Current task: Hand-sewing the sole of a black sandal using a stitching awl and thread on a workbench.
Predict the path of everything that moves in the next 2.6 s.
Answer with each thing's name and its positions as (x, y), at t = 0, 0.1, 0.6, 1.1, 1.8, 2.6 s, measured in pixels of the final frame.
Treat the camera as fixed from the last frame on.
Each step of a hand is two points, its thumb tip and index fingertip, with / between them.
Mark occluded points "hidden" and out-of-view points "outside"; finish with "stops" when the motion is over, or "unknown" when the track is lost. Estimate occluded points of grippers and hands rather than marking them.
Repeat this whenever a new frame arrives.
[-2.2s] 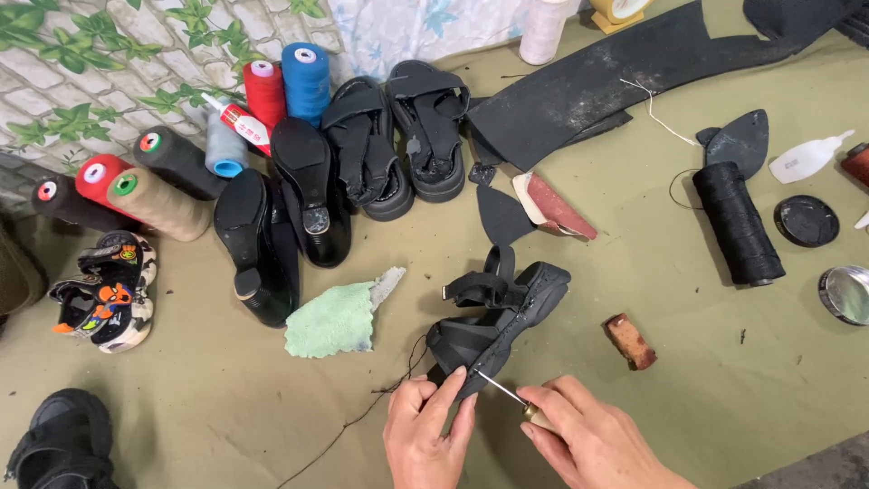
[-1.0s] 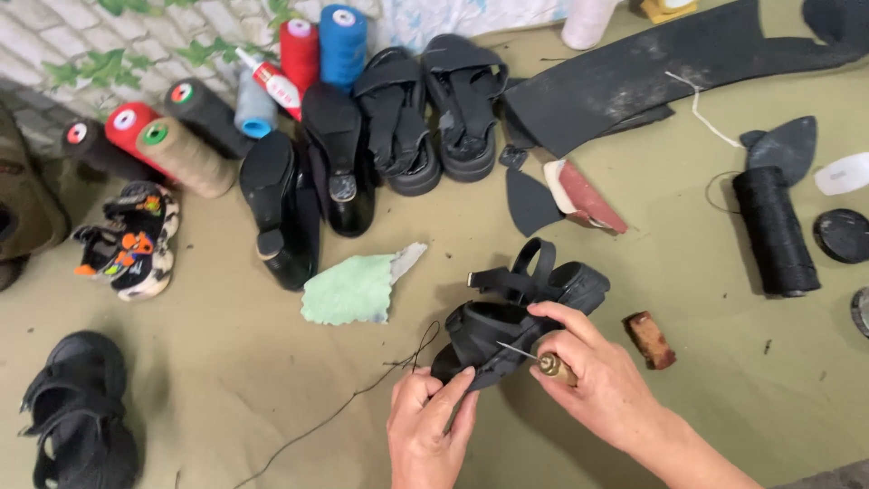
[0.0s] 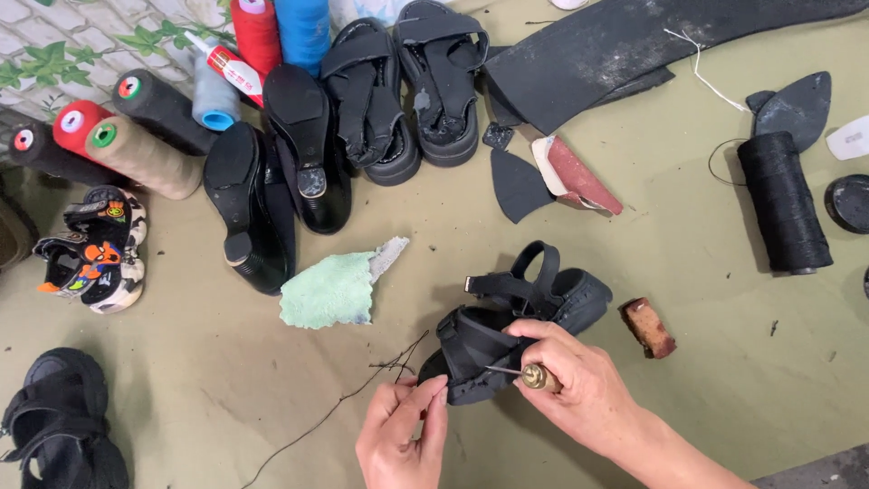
black strap sandal: (516, 323) (519, 330) (522, 341) (524, 342) (526, 361) (532, 362)
wooden-handled stitching awl: (534, 376) (532, 382) (530, 389) (531, 396) (543, 422) (548, 420)
loose length of black thread: (345, 398) (342, 398) (337, 402) (340, 401) (324, 419) (313, 445)
left hand: (438, 392)/(441, 380) (435, 395)/(437, 380) (428, 395)/(434, 385) (422, 396)/(426, 389) (392, 431)/(401, 416) (478, 457)/(455, 404)
right hand: (521, 375)/(536, 376) (522, 386)/(535, 383) (521, 399)/(531, 389) (522, 401)/(532, 394) (533, 409)/(547, 419) (529, 417)/(552, 427)

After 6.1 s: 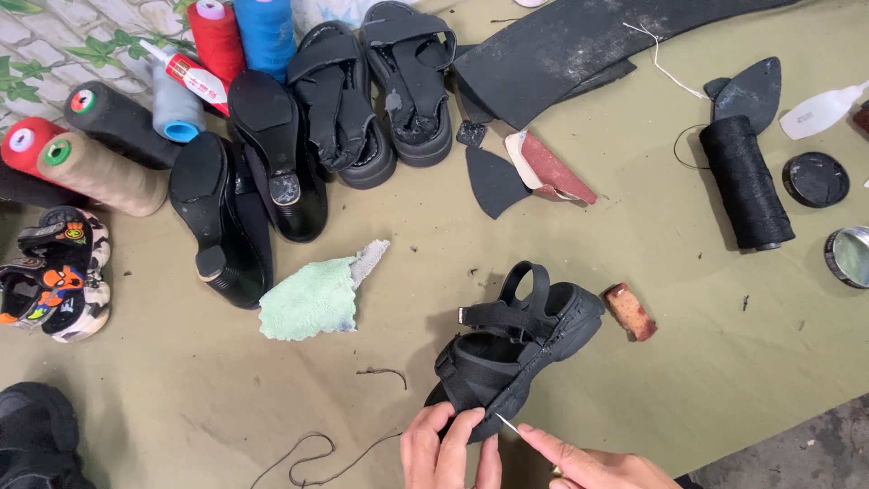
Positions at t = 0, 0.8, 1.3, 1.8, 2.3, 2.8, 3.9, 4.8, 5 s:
black strap sandal: (516, 353) (518, 356) (520, 355) (519, 350) (517, 343) stops
wooden-handled stitching awl: (523, 435) (517, 431) (507, 425) (528, 446) (523, 438) (523, 438) (525, 428) (511, 418) (508, 422)
left hand: (488, 434)/(481, 412) (489, 433)/(483, 419) (489, 432)/(487, 422) (480, 429)/(485, 415) (485, 418)/(484, 408) (480, 414)/(479, 401) stops
right hand: outside/(526, 430) outside/(526, 420) (542, 485)/(518, 418) (539, 466)/(512, 416) (532, 447)/(518, 418) (524, 445)/(506, 428) (521, 434)/(502, 429) (514, 432)/(509, 411) (511, 436)/(500, 428)

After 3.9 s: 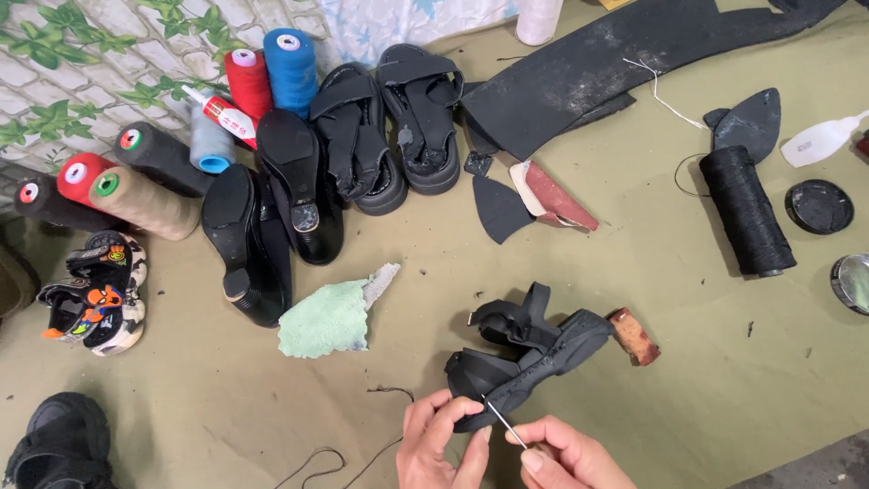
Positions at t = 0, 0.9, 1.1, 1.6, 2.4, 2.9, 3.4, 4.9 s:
wooden-handled stitching awl: (525, 447) (513, 437) (510, 441) (510, 435) (516, 442) (521, 439) (526, 435) (524, 444)
left hand: (486, 433)/(482, 410) (485, 430)/(480, 410) (481, 433)/(477, 414) (482, 430)/(477, 408) (484, 435)/(481, 414) (486, 434)/(485, 413) (450, 445)/(434, 386) (486, 411)/(489, 424)
right hand: (521, 453)/(504, 447) (516, 451)/(512, 429) (512, 454)/(502, 446) (509, 448)/(501, 428) (509, 448)/(496, 437) (508, 447)/(506, 418) (515, 446)/(517, 379) (517, 459)/(521, 397)

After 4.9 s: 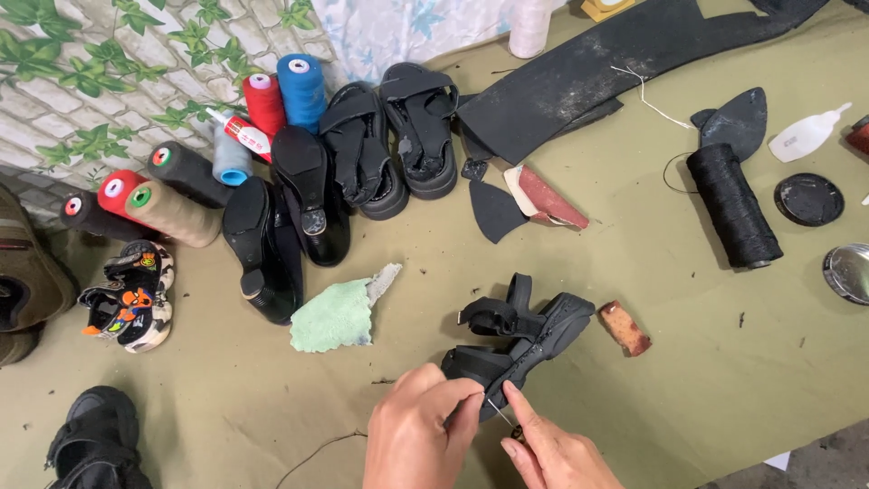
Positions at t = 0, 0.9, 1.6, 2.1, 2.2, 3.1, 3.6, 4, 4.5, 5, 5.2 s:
left hand: (472, 392)/(475, 404) (474, 351)/(486, 351) (441, 393)/(450, 395) (454, 398)/(464, 369) (456, 395)/(467, 371) (459, 383)/(462, 411) (459, 375)/(473, 384) (440, 400)/(455, 407) (456, 390)/(463, 413) (447, 380)/(466, 393) (441, 389)/(461, 398)

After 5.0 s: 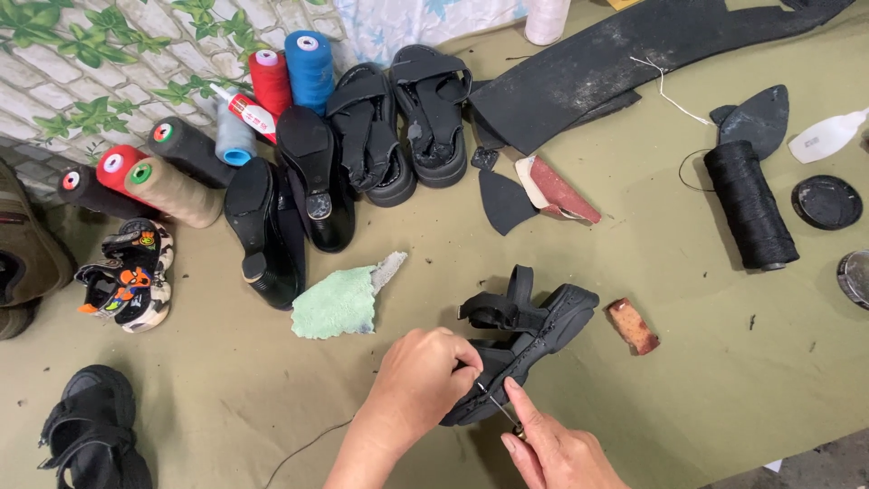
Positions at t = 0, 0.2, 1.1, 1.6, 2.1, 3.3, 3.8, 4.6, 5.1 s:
wooden-handled stitching awl: (517, 428) (516, 431) (521, 426) (527, 439) (518, 426) (528, 439) (531, 435) (504, 395) (519, 410)
loose length of black thread: (318, 437) (319, 436) (356, 414) stops
left hand: (454, 371)/(472, 385) (447, 381)/(467, 391) (492, 404)/(484, 392) (495, 405)/(485, 391) (483, 399)/(478, 389) (481, 388)/(476, 380) (480, 388)/(475, 378) (484, 395)/(477, 382) (485, 396)/(481, 378)
right hand: (511, 439)/(514, 387) (510, 441)/(512, 388) (524, 432)/(514, 380) (522, 423)/(501, 422) (513, 436)/(507, 397) (529, 426)/(510, 385) (538, 418)/(511, 383) (533, 446)/(517, 387) (525, 437)/(519, 373)

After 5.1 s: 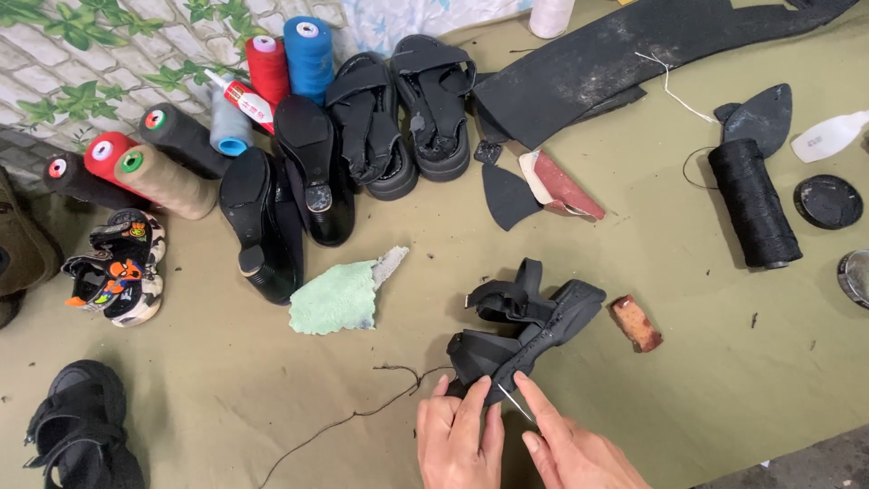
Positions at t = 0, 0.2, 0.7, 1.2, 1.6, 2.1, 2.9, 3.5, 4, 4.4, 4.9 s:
wooden-handled stitching awl: (521, 412) (527, 420) (536, 439) (539, 438) (535, 435) (536, 429) (545, 431) (551, 435) (554, 438) (550, 445) (561, 401)
left hand: (489, 398)/(485, 381) (488, 400)/(485, 381) (489, 399)/(486, 380) (492, 401)/(491, 382) (490, 398)/(487, 379) (488, 398)/(482, 380) (489, 400)/(484, 384) (488, 400)/(484, 385) (491, 402)/(484, 386) (493, 402)/(486, 387) (499, 414)/(497, 400)
right hand: (528, 439)/(522, 375) (532, 434)/(517, 372) (522, 443)/(534, 378) (530, 445)/(529, 378) (544, 447)/(532, 381) (533, 440)/(524, 392) (568, 443)/(539, 411) (559, 442)/(544, 413) (559, 451)/(529, 423) (558, 449)/(529, 424) (551, 428)/(550, 396)

